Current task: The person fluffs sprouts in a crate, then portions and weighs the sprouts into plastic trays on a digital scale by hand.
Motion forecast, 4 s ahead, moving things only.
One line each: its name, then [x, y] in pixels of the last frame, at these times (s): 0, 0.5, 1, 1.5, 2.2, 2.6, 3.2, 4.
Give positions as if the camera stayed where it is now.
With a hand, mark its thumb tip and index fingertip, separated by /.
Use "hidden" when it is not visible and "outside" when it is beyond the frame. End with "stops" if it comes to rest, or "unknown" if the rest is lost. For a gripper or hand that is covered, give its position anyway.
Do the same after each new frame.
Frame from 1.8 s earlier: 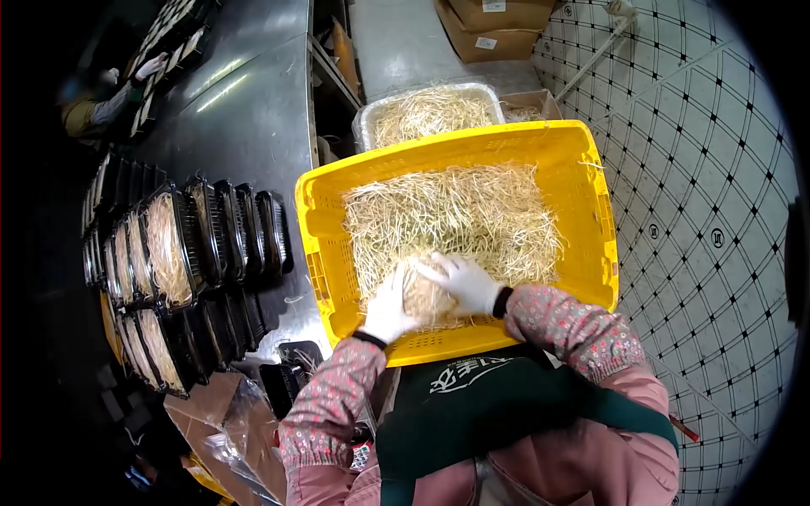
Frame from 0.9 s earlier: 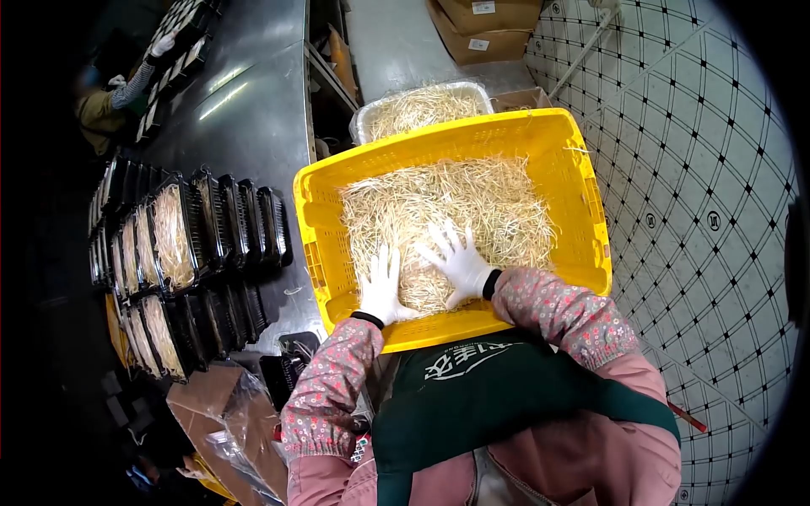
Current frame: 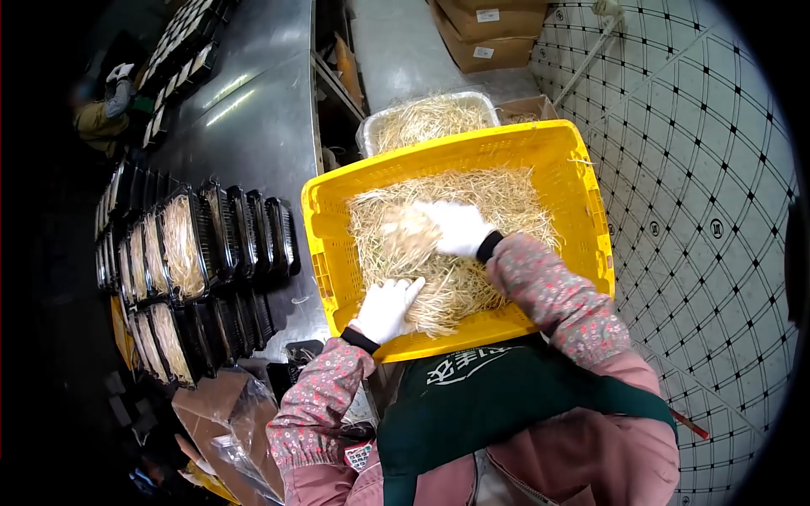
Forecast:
black plastic tray: [282, 378] [282, 378] [282, 378] [282, 378] [282, 378] [294, 386] [296, 413] [319, 491]
bunch of bean sprouts: [409, 237] [435, 246] [428, 216] [404, 269] [404, 260] [404, 272] [346, 326] [316, 494]
left hand: [412, 321]/[422, 282] [421, 268]/[406, 226] [409, 299]/[409, 260] [393, 307]/[378, 278] [285, 429]/[270, 432] [300, 417]/[302, 419] [290, 450]/[286, 447] outside
right hand: [429, 247]/[421, 206] [459, 250]/[439, 228] [449, 221]/[444, 206] [407, 294]/[407, 238] [427, 282]/[408, 225] [430, 285]/[410, 240] [379, 332]/[327, 289] [328, 496]/[315, 499]

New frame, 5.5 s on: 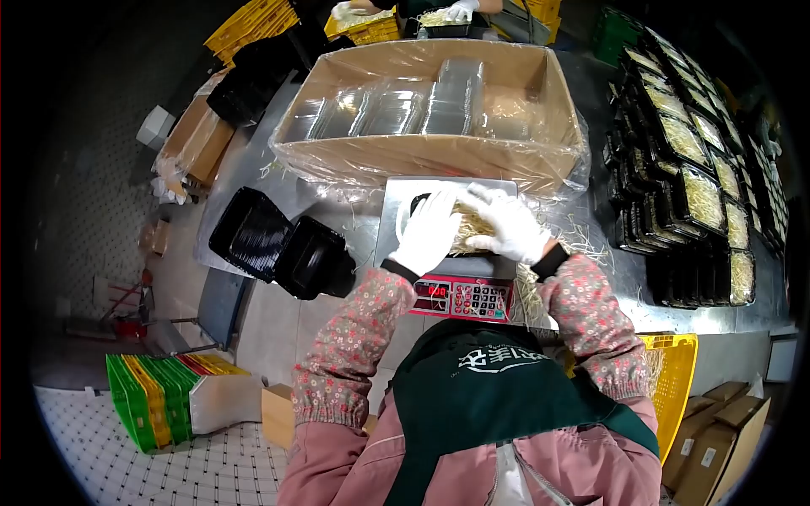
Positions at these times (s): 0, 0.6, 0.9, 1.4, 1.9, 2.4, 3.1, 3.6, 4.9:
black plastic tray: [456, 225] [461, 221] [465, 218] [459, 219] [465, 213] [460, 210] [456, 228] [457, 230] [598, 299]
clear plastic lid: hidden hidden hidden hidden [510, 119] [457, 194] [456, 226] [455, 230] [591, 297]
bunch of bean sprouts: [464, 226] [461, 221] [479, 219] [463, 220] [465, 213] [460, 211] [456, 228] [457, 230] [600, 299]
left hand: [454, 221]/[451, 192] [401, 218]/[397, 191] [474, 240]/[465, 189] [467, 237]/[462, 201] [404, 206]/[407, 193] [336, 163]/[397, 165] [409, 208]/[406, 196] [411, 245]/[409, 239] [584, 257]/[588, 244]
right hand: [474, 236]/[464, 194] [561, 223]/[559, 214] [489, 207]/[504, 169] [443, 228]/[467, 192] [528, 123]/[532, 124] [527, 165]/[511, 171] [486, 194]/[486, 198] [499, 230]/[507, 229] [629, 285]/[629, 279]

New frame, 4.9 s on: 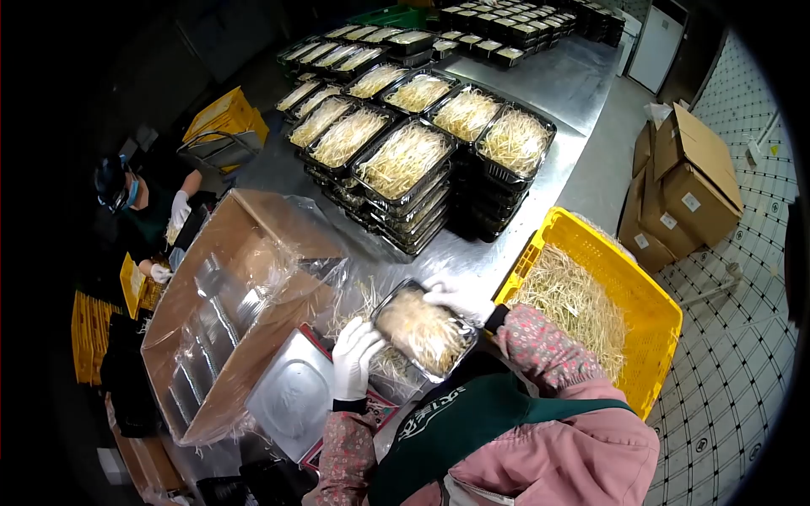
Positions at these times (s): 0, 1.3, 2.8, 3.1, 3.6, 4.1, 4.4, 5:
black plastic tray: [424, 330] [452, 254] stops
black plastic tray: hidden [273, 495] [388, 302] stops
clear plastic lid: [424, 329] [452, 251] stops
bunch of bean sprouts: [424, 330] [453, 250] stops
left hand: [365, 341]/[361, 323] [276, 489]/[274, 490] [569, 340]/[586, 302] [562, 330]/[566, 325] [528, 334]/[532, 312] [596, 364]/[589, 356] [595, 366]/[582, 367] [593, 359]/[578, 368]
right hand: [427, 300]/[425, 291] [402, 361]/[388, 338] [603, 343]/[620, 327] [578, 343]/[578, 329] [556, 316]/[564, 294] [607, 336]/[615, 334] [607, 337]/[611, 342] [606, 339]/[605, 350]

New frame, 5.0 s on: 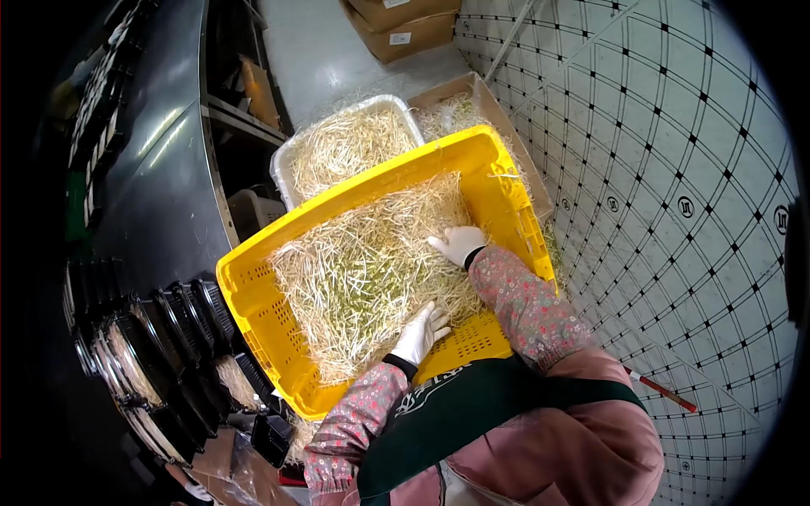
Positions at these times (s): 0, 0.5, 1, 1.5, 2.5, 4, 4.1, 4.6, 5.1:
left hand: [428, 300]/[434, 303] [412, 282]/[431, 291] [418, 288]/[438, 268] [316, 355]/[325, 354] [339, 323]/[305, 278] [352, 365]/[330, 323] [347, 376]/[324, 333] [359, 377]/[332, 326] [353, 365]/[336, 350]
right hand: [430, 242]/[450, 237] [427, 283]/[445, 248] [446, 308]/[447, 257] [407, 347]/[382, 317] [369, 306]/[333, 258] [387, 365]/[365, 320] [395, 364]/[373, 324] [393, 376]/[360, 319] [389, 336]/[368, 312]

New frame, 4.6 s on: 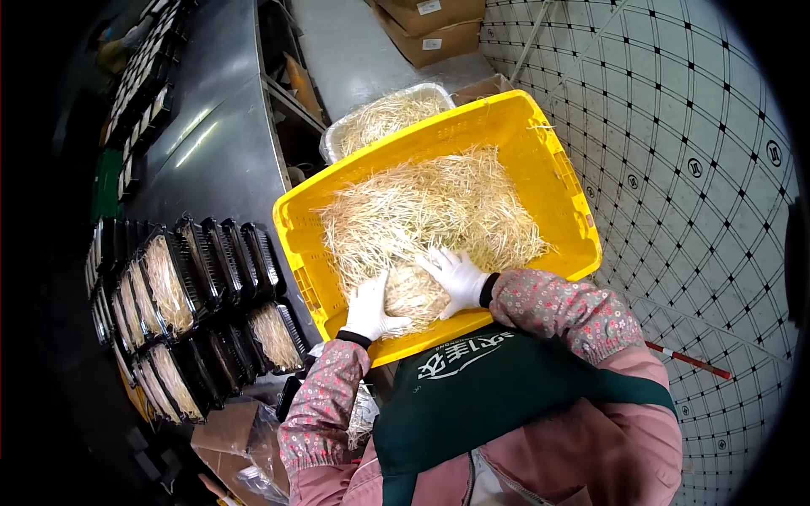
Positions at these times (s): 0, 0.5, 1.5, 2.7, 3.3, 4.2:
black plastic tray: [292, 395] [292, 395] [292, 395] [292, 395] [292, 395] [291, 412]
bunch of bean sprouts: [413, 291] [415, 284] [413, 276] [428, 266] [394, 246] [388, 283]
left hand: [409, 322]/[386, 268] [405, 307]/[388, 294] [410, 297]/[385, 273] [423, 281]/[398, 265] [373, 285]/[361, 274] [260, 436]/[250, 431]
right hand: [445, 320]/[416, 258] [442, 277]/[423, 252] [440, 274]/[426, 250] [453, 256]/[447, 249] [424, 256]/[400, 219] [418, 301]/[389, 241]

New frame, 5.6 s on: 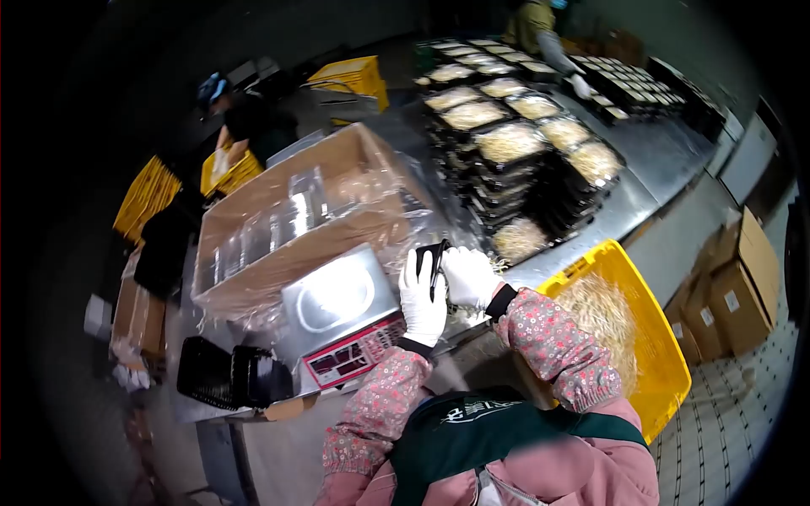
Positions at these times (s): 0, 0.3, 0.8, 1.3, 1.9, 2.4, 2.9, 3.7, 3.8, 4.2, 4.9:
black plastic tray: [434, 268] [354, 283] [346, 288] [345, 284] [338, 282] [338, 281] [335, 276] [335, 273] [334, 272] [334, 272] [304, 256]
clear plastic lid: hidden hidden hidden hidden hidden hidden hidden hidden hidden [336, 188] [291, 191]
bunch of bean sprouts: [466, 272] [342, 281] [339, 287] [347, 281] [339, 282] [346, 277] [340, 274] [340, 271] [339, 270] [344, 268] [304, 256]
left hand: [440, 280]/[428, 255] [337, 293]/[331, 283] [336, 291]/[325, 269] [335, 290]/[327, 272] [267, 295]/[257, 285] [348, 294]/[330, 267] [335, 294]/[320, 271] [354, 286]/[345, 269] [355, 287]/[346, 268] [362, 289]/[342, 265] [255, 266]/[277, 254]
right hand: [449, 281]/[448, 266] [350, 287]/[337, 273] [342, 306]/[326, 265] [369, 262]/[370, 260] [431, 269]/[427, 242] [374, 274]/[375, 269] [397, 230]/[400, 228] [331, 283]/[342, 260] [330, 283]/[341, 262] [338, 189]/[344, 181] [318, 187]/[306, 188]

